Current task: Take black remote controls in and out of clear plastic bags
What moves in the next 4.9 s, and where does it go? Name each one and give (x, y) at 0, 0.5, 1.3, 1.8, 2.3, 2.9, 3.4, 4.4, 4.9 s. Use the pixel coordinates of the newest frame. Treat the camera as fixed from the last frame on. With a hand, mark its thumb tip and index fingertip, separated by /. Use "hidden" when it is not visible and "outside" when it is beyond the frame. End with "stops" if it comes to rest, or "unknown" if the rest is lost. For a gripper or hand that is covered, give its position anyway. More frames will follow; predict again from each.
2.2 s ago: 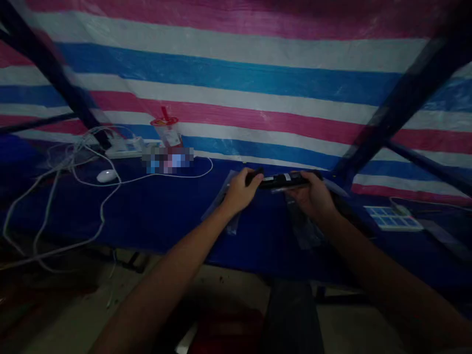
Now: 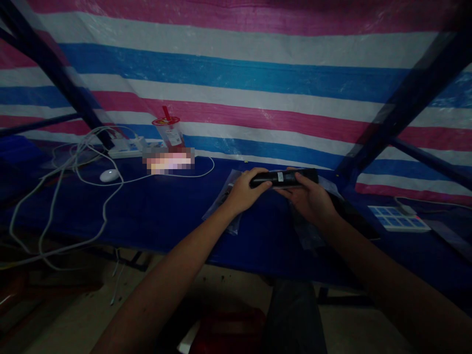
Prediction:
black remote control: (284, 178) (286, 178) (256, 171) (251, 176) (250, 176) (249, 175) (257, 176) (293, 178) (318, 183)
clear plastic bag: (307, 185) (309, 184) (311, 179) (311, 175) (316, 176) (316, 176) (312, 177) (321, 178) (349, 180)
left hand: (269, 182)/(270, 173) (264, 178)/(265, 176) (236, 170)/(238, 169) (229, 172)/(232, 172) unknown
right hand: (294, 174)/(292, 171) (296, 173)/(293, 170) (316, 162)/(301, 167) (317, 163)/(306, 163) (317, 164)/(308, 164) (310, 165)/(305, 164) (304, 166)/(300, 166) (288, 176)/(292, 171) (278, 182)/(283, 172)

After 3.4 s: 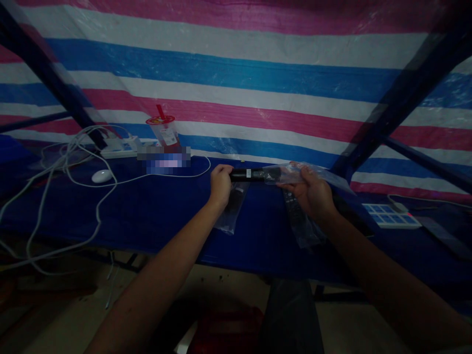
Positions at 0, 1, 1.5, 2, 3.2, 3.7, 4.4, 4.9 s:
black remote control: (252, 175) (287, 177) (312, 181) (300, 172) (242, 194) (239, 200) stops
clear plastic bag: (306, 176) (314, 177) (341, 178) (302, 169) (243, 195) (240, 201) (238, 206) (238, 206)
black remote control: (296, 213) (296, 213) (296, 213) (296, 213) (296, 213) (298, 211) (299, 210) (289, 182)
clear plastic bag: (298, 217) (298, 217) (298, 217) (298, 217) (298, 217) (299, 213) (301, 212) (291, 181)
left hand: (230, 168)/(233, 169) (258, 175)/(255, 175) (272, 182)/(268, 183) (258, 173)/(248, 171) (254, 186)/(258, 180) (252, 191)/(254, 187) (255, 186)/(256, 183) (278, 201)/(272, 179)
right hand: (300, 166)/(295, 165) (283, 175)/(287, 170) (274, 182)/(278, 171) (296, 166)/(297, 168) (290, 177)/(289, 173) (283, 194)/(294, 187) (282, 193)/(285, 195) (289, 170)/(300, 171)

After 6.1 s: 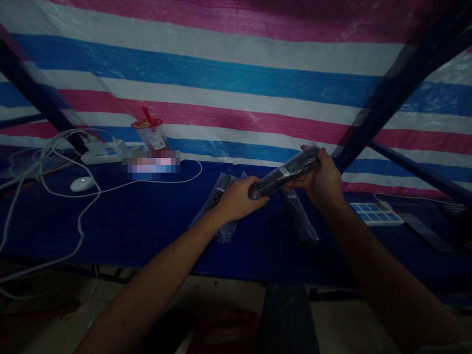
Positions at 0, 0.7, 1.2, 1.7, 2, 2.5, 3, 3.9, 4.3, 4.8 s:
black remote control: (284, 174) (278, 165) (273, 171) (252, 169) (255, 170) (272, 183) (274, 182) stops
clear plastic bag: (286, 172) (288, 152) (299, 153) (314, 171) (300, 175) (292, 179) stops
left hand: (267, 199)/(263, 187) (268, 196)/(262, 182) (262, 190)/(257, 182) (251, 181)/(243, 172) (253, 181)/(246, 171) (268, 198)/(260, 184) (263, 184)/(254, 187) (260, 185)/(254, 186) stops
right hand: (319, 143)/(297, 147) (319, 114)/(297, 119) (294, 144)/(290, 146) (325, 164)/(310, 160) (310, 161)/(294, 167) (293, 166)/(276, 174) (285, 173)/(284, 176) stops

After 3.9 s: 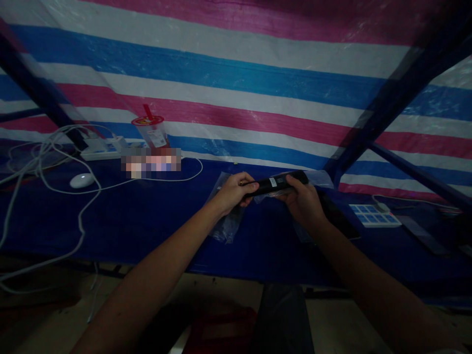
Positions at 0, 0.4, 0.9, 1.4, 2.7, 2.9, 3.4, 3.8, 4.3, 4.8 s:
left hand: (261, 185)/(254, 186) (260, 186)/(255, 186) (259, 185)/(256, 184) (264, 195)/(262, 181) (261, 186)/(259, 179) (263, 192)/(260, 182) (260, 195)/(262, 183) (259, 183)/(263, 178) (256, 182)/(256, 180) (258, 181)/(254, 180)

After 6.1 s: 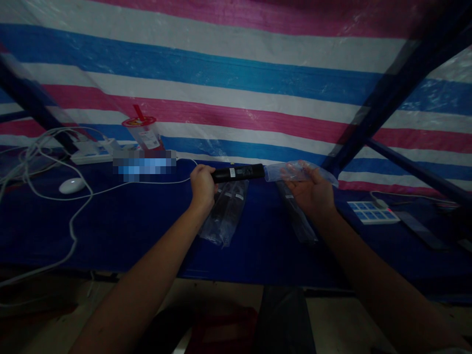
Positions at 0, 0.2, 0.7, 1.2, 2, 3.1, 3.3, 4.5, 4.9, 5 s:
black remote control: (235, 174) (239, 176) (238, 179) (247, 174) (269, 179) (270, 185) (254, 210) (239, 219) stops
clear plastic bag: (300, 173) (301, 173) (297, 175) (295, 175) (297, 181) (271, 185) (256, 210) (239, 222) stops
left hand: (213, 169)/(209, 172) (217, 171)/(214, 174) (217, 172)/(213, 174) (229, 170)/(225, 172) (250, 174)/(240, 178) (242, 171)/(237, 186) (258, 188)/(254, 182) (250, 188)/(248, 186) (245, 183)/(246, 185) (245, 183)/(246, 185)
right hand: (309, 165)/(302, 163) (307, 165)/(302, 164) (305, 167)/(297, 166) (293, 171)/(292, 166) (272, 183)/(280, 168) (279, 180)/(279, 179) (265, 196)/(263, 192) (278, 198)/(288, 189) (275, 200)/(283, 191) (275, 198)/(283, 191)

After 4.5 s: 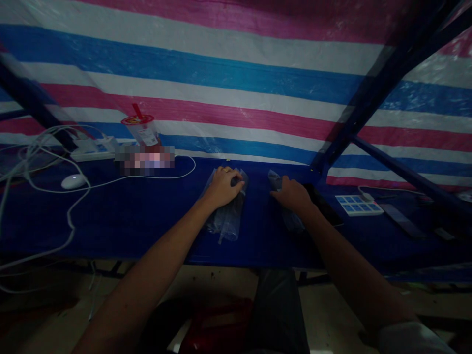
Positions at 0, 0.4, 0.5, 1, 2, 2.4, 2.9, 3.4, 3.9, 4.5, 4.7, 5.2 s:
black remote control: (286, 205) (282, 204) (282, 203) (273, 195) (269, 171) (268, 169) (263, 164) (260, 169) (255, 170) (236, 163) (234, 157) (251, 174)
clear plastic bag: (286, 205) (282, 204) (282, 203) (274, 193) (274, 168) (271, 165) (273, 158) (277, 160) (276, 157) (308, 159) (293, 163) (288, 169)
left hand: (244, 182)/(242, 181) (239, 178)/(240, 180) (239, 178)/(240, 180) (240, 176)/(242, 179) (258, 195)/(252, 186) (257, 194)/(252, 181) (252, 189)/(247, 176) (247, 189)/(244, 174) (243, 186)/(241, 175) (232, 178)/(224, 168) (231, 174)/(222, 163) (244, 186)/(238, 171)
right hand: (271, 192)/(281, 184) (268, 194)/(276, 186) (268, 193)/(275, 186) (271, 177)/(275, 175) (289, 147)/(280, 151) (302, 142)/(284, 145) (296, 137)/(282, 137) (304, 140)/(289, 139) (300, 144)/(286, 147) (317, 154)/(304, 154) (311, 158)/(299, 157) (291, 162)/(277, 161)

